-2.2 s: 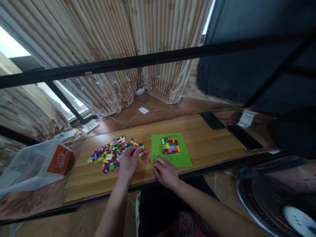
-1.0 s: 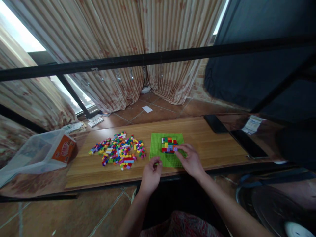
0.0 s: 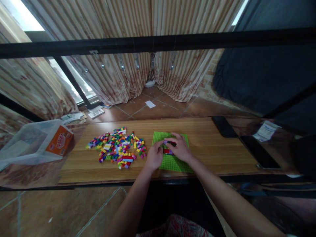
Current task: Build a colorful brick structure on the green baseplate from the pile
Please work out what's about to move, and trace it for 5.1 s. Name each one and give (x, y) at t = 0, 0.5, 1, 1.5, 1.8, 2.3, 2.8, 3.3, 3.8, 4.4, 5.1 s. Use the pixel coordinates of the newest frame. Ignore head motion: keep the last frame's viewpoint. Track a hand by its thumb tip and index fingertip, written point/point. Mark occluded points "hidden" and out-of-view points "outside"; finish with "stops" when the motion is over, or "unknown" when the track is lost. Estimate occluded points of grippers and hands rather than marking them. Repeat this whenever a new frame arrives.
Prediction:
small yellow brick: hidden hidden hidden hidden hidden hidden hidden (146, 171) (155, 170) (180, 158) (178, 153)
left hand: (161, 148)/(166, 142) (162, 150)/(168, 143) (163, 153)/(168, 144) (148, 168)/(152, 159) (134, 173)/(138, 167) (134, 171)/(137, 167) (132, 164)/(134, 159) (147, 174)/(144, 169) (149, 167)/(148, 164) (136, 148)/(140, 144) (179, 165)/(180, 153)
right hand: (166, 143)/(165, 140) (167, 139)/(169, 135) (167, 141)/(167, 136) (167, 143)/(167, 138) (142, 153)/(140, 153) (134, 153)/(135, 152) (132, 160)/(128, 160) (144, 173)/(145, 171) (157, 170)/(156, 165) (180, 158)/(179, 158) (180, 152)/(178, 153)

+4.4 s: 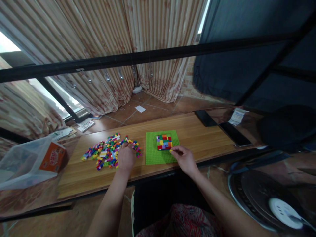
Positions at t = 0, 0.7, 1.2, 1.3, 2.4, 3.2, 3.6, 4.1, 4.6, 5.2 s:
left hand: (131, 151)/(135, 147) (171, 157)/(171, 147) (172, 158)/(170, 147) (172, 158)/(170, 147) (128, 176)/(128, 167) (111, 170)/(110, 164) (122, 161)/(126, 155) (122, 163)/(128, 157) (108, 156)/(110, 150) (107, 147)/(111, 145)
right hand: (171, 151)/(170, 151) (171, 146)/(169, 147) (171, 144)/(171, 146) (171, 145)/(171, 146) (164, 153)/(169, 140) stops

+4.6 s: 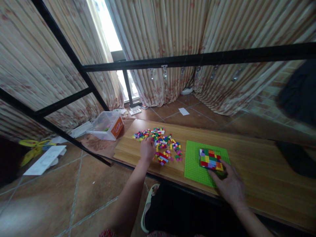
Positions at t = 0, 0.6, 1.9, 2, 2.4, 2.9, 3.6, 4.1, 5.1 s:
left hand: (152, 143)/(155, 139) (154, 135)/(156, 134) (177, 161)/(174, 158) (177, 162)/(175, 159) (175, 157)/(173, 155) (172, 155)/(172, 153) (174, 151)/(173, 153) (172, 146)/(172, 147) (170, 148)/(167, 145)

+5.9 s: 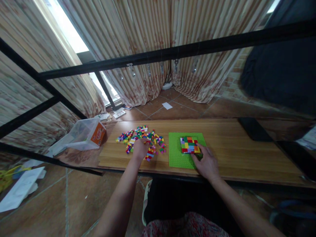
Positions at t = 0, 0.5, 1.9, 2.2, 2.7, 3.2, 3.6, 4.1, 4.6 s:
left hand: (147, 144)/(150, 143) (147, 143)/(149, 143) (155, 146)/(155, 146) (152, 144)/(151, 145) (150, 144)/(151, 143) (149, 145)/(149, 142) (149, 144)/(151, 144) (149, 144)/(152, 144) (147, 146)/(149, 141)

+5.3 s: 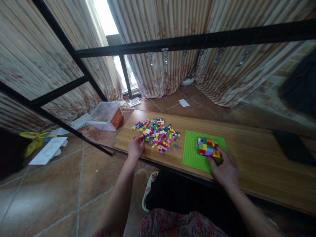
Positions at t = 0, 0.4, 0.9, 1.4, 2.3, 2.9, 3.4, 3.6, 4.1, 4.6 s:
small red brick: (143, 138) hidden hidden hidden (192, 152) hidden hidden hidden hidden (209, 148)
left hand: (143, 141)/(143, 139) (150, 146)/(152, 142) (159, 147)/(160, 145) (164, 145)/(164, 145) (193, 153)/(194, 153) (210, 152)/(210, 153) (211, 153)/(211, 152) (212, 153)/(213, 151) (216, 152)/(215, 153) (209, 150)/(209, 152)

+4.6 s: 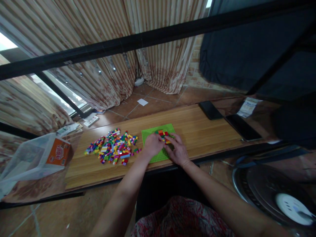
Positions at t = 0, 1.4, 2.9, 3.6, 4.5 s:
left hand: (162, 142)/(163, 144) (163, 141)/(165, 144) (138, 161)/(141, 161) (126, 165)/(127, 161) (161, 145)/(163, 145)

